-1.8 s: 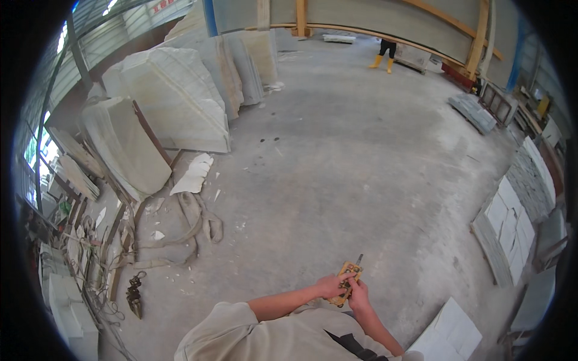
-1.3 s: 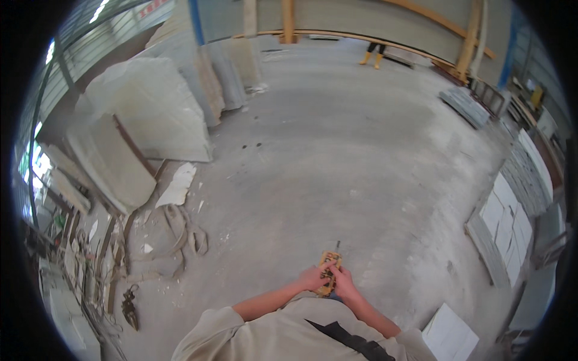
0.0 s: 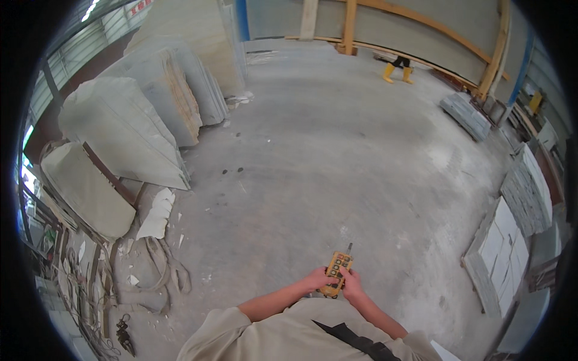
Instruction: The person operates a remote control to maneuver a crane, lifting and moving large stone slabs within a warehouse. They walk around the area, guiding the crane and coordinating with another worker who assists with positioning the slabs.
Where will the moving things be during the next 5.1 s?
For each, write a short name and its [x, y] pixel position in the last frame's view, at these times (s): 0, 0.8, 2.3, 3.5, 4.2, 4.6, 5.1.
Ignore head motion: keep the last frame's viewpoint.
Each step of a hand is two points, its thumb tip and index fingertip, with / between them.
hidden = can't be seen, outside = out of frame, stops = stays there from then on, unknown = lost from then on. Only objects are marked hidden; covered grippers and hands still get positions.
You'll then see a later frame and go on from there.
yellow crane remote control: [336, 273] [330, 223] [367, 145] [381, 105] [371, 84] [369, 73] [369, 72]
left hand: [337, 280]/[334, 275] [333, 227]/[329, 223] [366, 145]/[366, 147] [381, 105]/[381, 108] [371, 85]/[369, 87] [369, 72]/[368, 75] [368, 72]/[368, 75]
right hand: [341, 268]/[339, 267] [335, 217]/[331, 219] [372, 140]/[370, 145] [382, 103]/[381, 107] [372, 80]/[371, 84] [370, 71]/[369, 74] [369, 70]/[369, 72]

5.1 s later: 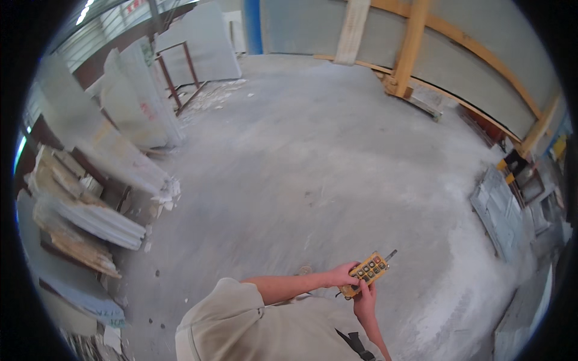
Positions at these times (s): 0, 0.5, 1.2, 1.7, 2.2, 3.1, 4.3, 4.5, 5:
yellow crane remote control: [364, 274] [355, 264] [359, 267] [354, 274] [355, 274] [352, 272] [350, 269] [348, 263] [344, 239]
left hand: [360, 282]/[362, 266] [349, 270]/[356, 257] [354, 273]/[358, 260] [350, 281]/[354, 270] [351, 282]/[355, 267] [349, 272]/[349, 265] [278, 129]/[259, 119] [268, 110]/[249, 104] [246, 81]/[236, 81]
right hand: [363, 282]/[363, 275] [352, 269]/[354, 264] [358, 273]/[359, 266] [354, 279]/[354, 272] [363, 278]/[356, 271] [366, 269]/[359, 263] [367, 262]/[360, 257] [363, 255]/[356, 251] [358, 231]/[351, 228]

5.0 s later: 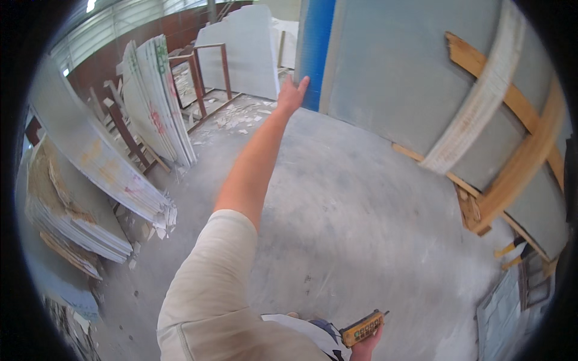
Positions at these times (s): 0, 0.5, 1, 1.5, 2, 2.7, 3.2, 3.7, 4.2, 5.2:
yellow crane remote control: [362, 329] [369, 272] [336, 233] [329, 201] [329, 172] [298, 140] [290, 135] [291, 135] [286, 136] [284, 150]
blue-edged stone slab bundle with wooden frame: [465, 104] [396, 74] [409, 75] [445, 73] [478, 75] [502, 149] [531, 166] [563, 196] hidden [525, 321]
left hand: [307, 80]/[291, 77] [297, 80]/[291, 80] [309, 74]/[310, 65] [313, 39]/[317, 20] [328, 34]/[337, 24] [373, 61]/[383, 59] [441, 109]/[451, 113] [457, 126]/[470, 134] [471, 203]/[485, 214] [461, 256]/[478, 267]
right hand: [382, 325]/[374, 317] [384, 260]/[373, 259] [351, 221]/[341, 219] [347, 194]/[338, 192] [348, 169]/[343, 170] [292, 142]/[303, 146] [277, 135]/[287, 142] [281, 134]/[286, 140] [281, 132]/[280, 141] [288, 145]/[278, 155]

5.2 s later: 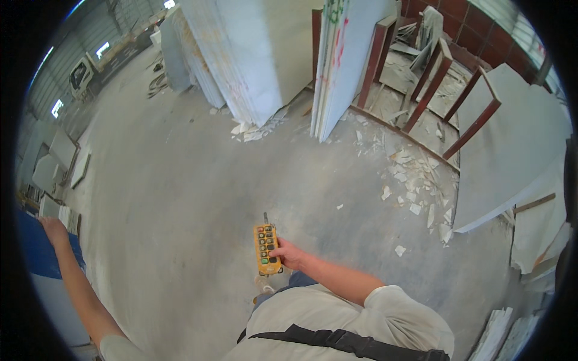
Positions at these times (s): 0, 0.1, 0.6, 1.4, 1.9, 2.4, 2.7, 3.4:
yellow crane remote control: [267, 249] [269, 248] [274, 247] [321, 249] [326, 256] [333, 279] [331, 270] [323, 275]
left hand: [55, 223]/[52, 224] [55, 220]/[52, 221] [57, 223]/[52, 221] [69, 262]/[58, 251] unknown
right hand: [271, 255]/[263, 241] [274, 254]/[266, 239] [278, 252]/[269, 240] [325, 254]/[316, 244] [331, 260]/[320, 250] [339, 282]/[327, 274] [339, 271]/[325, 263] [332, 274]/[317, 269]

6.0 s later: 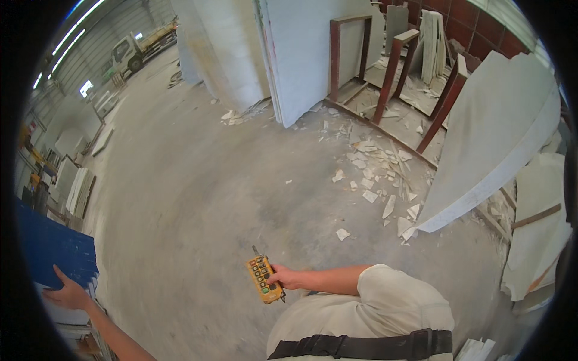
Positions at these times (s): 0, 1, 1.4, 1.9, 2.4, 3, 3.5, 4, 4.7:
yellow crane remote control: [265, 279] [297, 294] [299, 308] [314, 330] [316, 322] [323, 324] [310, 341] [319, 328] [321, 329]
right hand: [267, 282]/[261, 273] [301, 298]/[290, 290] [303, 312]/[293, 305] [319, 333]/[307, 325] [320, 325]/[309, 317] [318, 308]/[309, 314] [304, 324]/[295, 329] [314, 311]/[306, 317] [323, 311]/[310, 319]

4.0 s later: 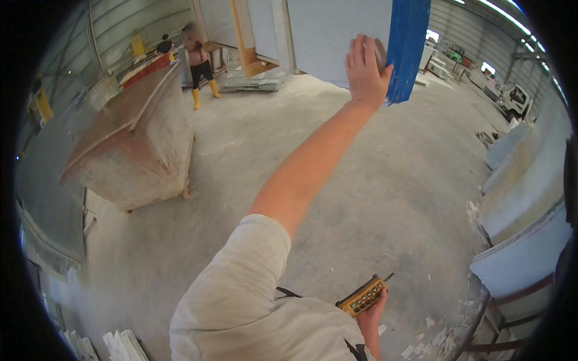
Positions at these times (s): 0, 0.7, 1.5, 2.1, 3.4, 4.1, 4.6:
yellow crane remote control: [362, 296] [367, 297] [348, 301] [343, 303] [346, 308] [347, 305] [350, 310]
blue-edged stone slab bundle with wooden frame: [321, 38] [377, 56] stops
left hand: [391, 68]/[371, 40] [282, 253]/[281, 241] [263, 271]/[262, 271] [281, 261]/[280, 254] [291, 274]/[289, 266] [289, 265]/[288, 260] [301, 262]/[300, 256]
right hand: [385, 289]/[375, 284] [386, 296]/[376, 287] [355, 303]/[355, 296] [349, 304]/[350, 299] [351, 311]/[355, 304] [351, 306]/[353, 301] [353, 312]/[356, 308]

